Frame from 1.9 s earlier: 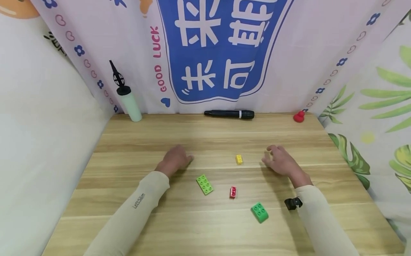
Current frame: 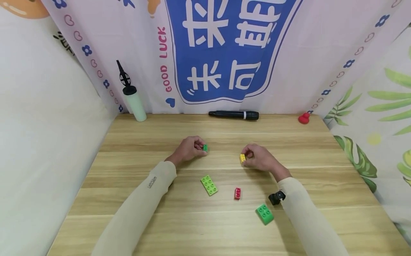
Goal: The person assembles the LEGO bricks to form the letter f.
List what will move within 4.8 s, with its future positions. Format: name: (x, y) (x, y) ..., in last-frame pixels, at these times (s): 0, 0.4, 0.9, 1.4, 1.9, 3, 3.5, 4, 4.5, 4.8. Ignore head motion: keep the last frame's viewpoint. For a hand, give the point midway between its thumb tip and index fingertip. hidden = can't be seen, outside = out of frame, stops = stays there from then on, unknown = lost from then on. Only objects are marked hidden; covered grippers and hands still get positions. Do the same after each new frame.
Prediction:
small yellow LEGO brick: (243, 158) (239, 154) (212, 140) (207, 144) stops
right hand: (237, 159) (233, 155) (207, 143) (201, 145) (199, 147) (199, 148) (200, 147) (206, 144) (203, 174) (198, 183)

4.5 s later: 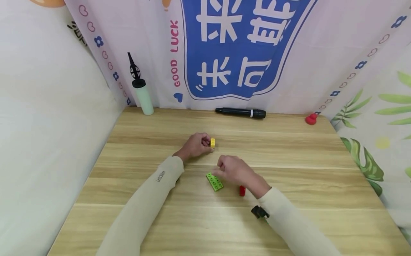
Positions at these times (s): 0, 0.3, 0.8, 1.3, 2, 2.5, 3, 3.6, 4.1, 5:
flat lime green LEGO plate: (215, 181) (211, 177) (211, 176) (222, 144) (215, 140) stops
right hand: (210, 170) (204, 178) (206, 178) (213, 146) (208, 141) (207, 142) (206, 142) (206, 142) (206, 142) (210, 141)

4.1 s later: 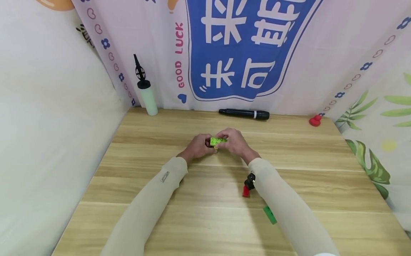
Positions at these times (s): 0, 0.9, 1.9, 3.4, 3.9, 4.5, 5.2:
small red LEGO brick: (247, 191) (247, 191) (247, 191) (243, 184) (239, 167) (224, 135) (217, 136)
right hand: (210, 142) (214, 142) (235, 174) (235, 187) (232, 169) (216, 138) (209, 140)

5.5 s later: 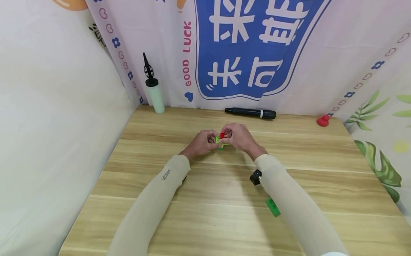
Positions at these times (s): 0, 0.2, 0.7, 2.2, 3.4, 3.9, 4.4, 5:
large green curved LEGO brick: (273, 207) (273, 207) (273, 207) (273, 207) (273, 207) (272, 203) (269, 190) (259, 162)
right hand: (215, 139) (214, 139) (214, 138) (215, 139) (260, 182) (264, 204) (261, 193) (252, 163)

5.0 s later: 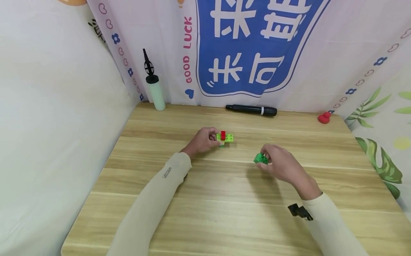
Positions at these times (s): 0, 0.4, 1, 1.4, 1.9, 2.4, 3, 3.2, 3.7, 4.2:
large green curved LEGO brick: (261, 159) (248, 136) (234, 129) (229, 130) (227, 131) (228, 131) (227, 131) (227, 133) (235, 129) hidden
right hand: (253, 160) (239, 138) (224, 129) (218, 131) (217, 133) (217, 133) (218, 134) (223, 136) (234, 135) unknown

